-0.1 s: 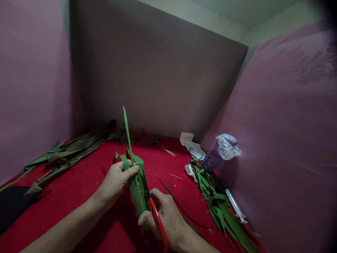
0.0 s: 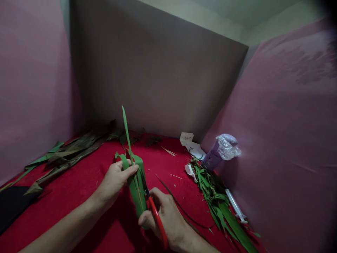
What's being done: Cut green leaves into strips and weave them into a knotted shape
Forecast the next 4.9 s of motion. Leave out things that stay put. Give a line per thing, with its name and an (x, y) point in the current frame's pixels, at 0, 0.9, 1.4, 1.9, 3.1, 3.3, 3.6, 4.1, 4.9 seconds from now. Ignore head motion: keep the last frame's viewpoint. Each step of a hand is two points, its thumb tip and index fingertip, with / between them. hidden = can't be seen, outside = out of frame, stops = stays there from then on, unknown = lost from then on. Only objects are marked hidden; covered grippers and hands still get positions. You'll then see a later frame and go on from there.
left hand: (141, 165)/(137, 168) (141, 165)/(137, 167) (141, 165)/(137, 168) (142, 167)/(139, 170) (138, 165)/(135, 164) (139, 165)/(136, 164) (141, 168)/(137, 167) (142, 170)/(138, 169) (145, 176)/(143, 168)
right hand: (138, 216)/(145, 207) (140, 208)/(145, 204) (144, 207)/(147, 208) (140, 212)/(144, 204) (139, 209)/(146, 210) (139, 214)/(144, 207) (138, 214)/(146, 207) (141, 208)/(147, 209) (142, 206)/(145, 205)

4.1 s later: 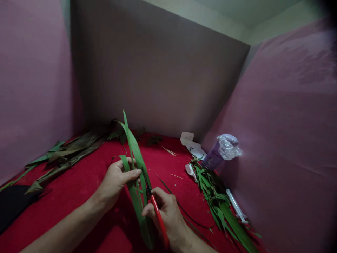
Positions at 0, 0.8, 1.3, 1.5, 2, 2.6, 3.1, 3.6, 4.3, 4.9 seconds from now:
long green leaf split into strips: (137, 184) (139, 189) (137, 187) (133, 188) (134, 189) (135, 190) (135, 191) (134, 191) (130, 190) (131, 190)
right hand: (142, 208)/(148, 209) (143, 206)/(146, 205) (142, 207)/(145, 209) (142, 211)/(145, 211) (137, 216)/(144, 207) (143, 210)/(145, 209) (140, 211)/(145, 205) (142, 206)/(145, 208) (139, 212)/(144, 211) (137, 220)/(146, 209)

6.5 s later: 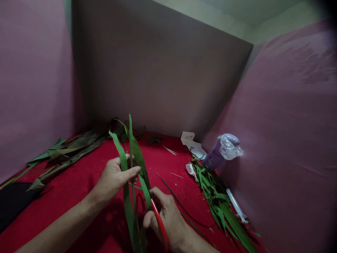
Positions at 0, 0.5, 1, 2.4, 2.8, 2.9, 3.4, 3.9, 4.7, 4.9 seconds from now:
right hand: (142, 216)/(146, 208) (141, 213)/(150, 212) (143, 210)/(148, 210) (139, 214)/(148, 211) (142, 221)/(145, 208) (142, 220)/(145, 208) (143, 210)/(147, 209) (141, 218)/(145, 208) (142, 209)/(143, 206) (143, 211)/(144, 209)

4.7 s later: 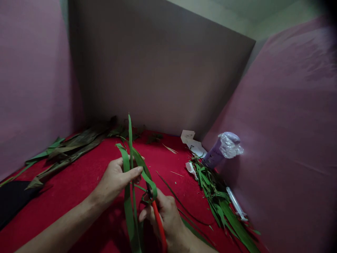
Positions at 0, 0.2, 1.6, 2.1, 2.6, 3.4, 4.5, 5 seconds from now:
left hand: (143, 167)/(140, 167) (141, 164)/(139, 161) (142, 166)/(141, 161) (144, 168)/(144, 160) (141, 163)/(140, 155) (142, 165)/(141, 158) (143, 167)/(143, 159) (145, 170)/(146, 161)
right hand: (142, 207)/(143, 204) (143, 209)/(143, 207) (141, 211)/(142, 209) (142, 210)/(142, 207) (142, 213)/(142, 211) (141, 210)/(141, 206) (141, 211)/(141, 209) (143, 209)/(145, 211)

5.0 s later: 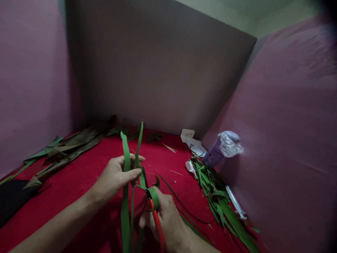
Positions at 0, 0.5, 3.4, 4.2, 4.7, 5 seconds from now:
long green leaf split into strips: (127, 191) (128, 191) (131, 211) stops
scissors with red and yellow handles: (154, 210) (156, 203) (160, 181) (158, 179) (167, 168) (165, 173)
thin curved green leaf strip: hidden hidden (184, 181) (184, 181) (161, 173) (156, 178)
left hand: (145, 169)/(145, 160) (144, 168)/(144, 160) (134, 163)/(135, 164) (141, 171)/(137, 176) (141, 168)/(139, 172) (144, 168)/(140, 170)
right hand: (143, 208)/(144, 210) (144, 200)/(145, 205) unknown

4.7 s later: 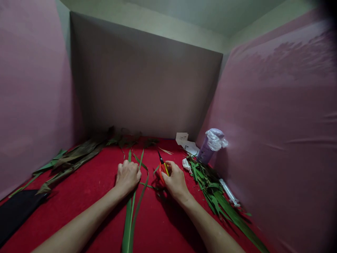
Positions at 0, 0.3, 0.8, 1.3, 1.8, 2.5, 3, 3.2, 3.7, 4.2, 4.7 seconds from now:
scissors with red and yellow handles: (163, 167) (161, 171) (170, 162) (173, 158) (186, 205) (178, 185) (175, 176) (175, 173) (157, 165) (156, 169) (155, 170)
thin curved green leaf strip: (156, 169) (153, 174) (161, 165) (160, 174) (161, 170) (152, 168) (152, 153) stops
narrow pointed green leaf strip: (169, 203) (169, 203) (169, 203) (169, 203) (169, 203) (177, 177) (179, 180) (180, 181) (182, 184) stops
left hand: (140, 170)/(138, 175) (143, 170)/(139, 172) (143, 167)/(143, 169) (155, 169)/(154, 175) (153, 170)/(156, 167) (137, 162)/(139, 159) (131, 161)/(133, 159) (132, 164)/(133, 165) (137, 170)/(134, 174) (137, 167)/(135, 172) (134, 160)/(132, 165)
right hand: (164, 172)/(165, 163) (164, 175)/(162, 164) (174, 166)/(171, 155) (174, 164)/(174, 152) (195, 205)/(185, 198) (181, 190)/(177, 182) unknown

